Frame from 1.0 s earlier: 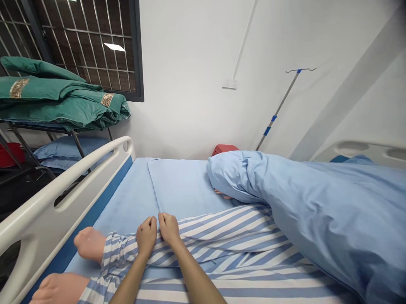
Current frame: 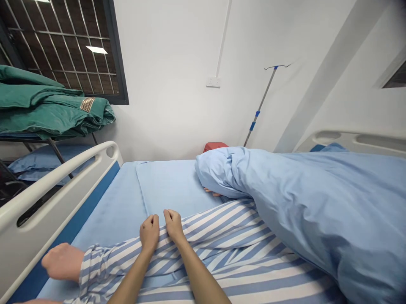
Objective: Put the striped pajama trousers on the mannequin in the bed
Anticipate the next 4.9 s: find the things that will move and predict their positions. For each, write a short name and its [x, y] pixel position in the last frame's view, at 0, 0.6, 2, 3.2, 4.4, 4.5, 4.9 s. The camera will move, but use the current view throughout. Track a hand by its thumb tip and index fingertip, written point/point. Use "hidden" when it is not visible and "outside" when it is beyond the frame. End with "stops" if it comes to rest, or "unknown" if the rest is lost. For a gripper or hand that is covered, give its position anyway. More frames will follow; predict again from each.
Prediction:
blue and white striped pajama trousers: [213, 256] [218, 258] [229, 260] [230, 257] [236, 259] [236, 259] [233, 262]
left hand: [156, 215]/[157, 226] [168, 212]/[171, 217] [184, 208]/[186, 218] [203, 199]/[206, 207] [218, 196]/[221, 203] [220, 198]/[222, 205] [222, 200]/[224, 207]
right hand: [166, 210]/[169, 221] [172, 208]/[173, 220] [195, 202]/[197, 214] [210, 197]/[212, 207] [225, 192]/[226, 201] [225, 193]/[224, 202] [229, 193]/[226, 199]

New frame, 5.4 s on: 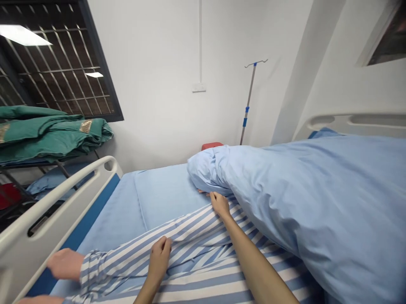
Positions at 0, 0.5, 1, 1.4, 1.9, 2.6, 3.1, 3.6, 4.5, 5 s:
blue and white striped pajama trousers: [195, 258] [183, 278] [181, 287] [182, 287] [181, 282] [180, 284] [180, 284] [180, 282] [172, 287] [170, 289]
left hand: [170, 238]/[167, 252] [112, 278]/[115, 288] [115, 282]/[116, 289] [113, 285]/[114, 292] [112, 285]/[111, 295] [98, 291]/[100, 298] [114, 279]/[114, 291] [119, 282]/[123, 283] [119, 283]/[122, 282] [115, 284]/[119, 286]
right hand: [212, 194]/[210, 197] [172, 247]/[172, 257] [151, 273]/[152, 287] [150, 276]/[150, 288] [151, 276]/[152, 289] [151, 277]/[151, 289] [151, 277]/[150, 290] [151, 277]/[150, 289] [148, 279]/[150, 290] [138, 278]/[140, 291]

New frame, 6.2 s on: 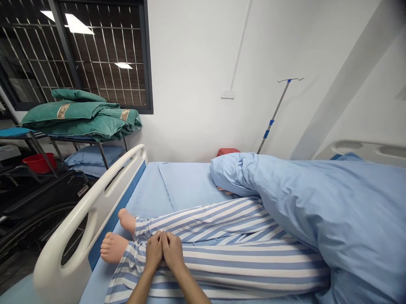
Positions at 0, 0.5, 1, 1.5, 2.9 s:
left hand: [163, 234]/[165, 242] [158, 234]/[159, 241] [157, 240]/[158, 240] [161, 233]/[163, 238] [170, 233]/[173, 238]
right hand: [164, 232]/[161, 245] [165, 232]/[162, 245] [163, 233]/[160, 246] [168, 232]/[163, 244] [174, 228]/[171, 241]

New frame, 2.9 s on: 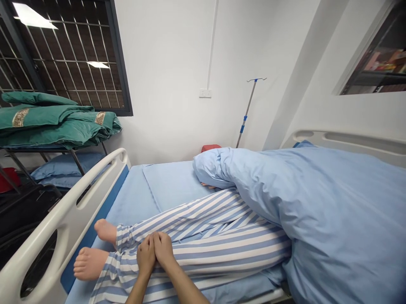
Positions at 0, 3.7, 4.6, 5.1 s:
blue and white striped pajama trousers: [195, 241] [206, 239] [208, 239] [209, 241]
right hand: [156, 230]/[153, 244] [206, 224]/[205, 236] [224, 222]/[224, 234] [231, 225]/[227, 235]

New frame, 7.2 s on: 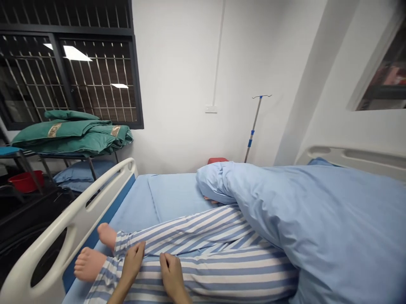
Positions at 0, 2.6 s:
blue and white striped pajama trousers: [197, 258] [186, 252]
left hand: [145, 241]/[142, 255] [134, 256]/[139, 250]
right hand: [162, 252]/[162, 269] [137, 241]/[135, 255]

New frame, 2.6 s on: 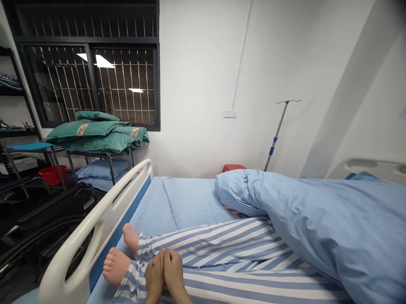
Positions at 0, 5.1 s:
blue and white striped pajama trousers: [216, 267] [223, 273]
left hand: [157, 262]/[161, 256] [186, 247]/[189, 262]
right hand: [164, 247]/[161, 261] [190, 248]/[186, 262]

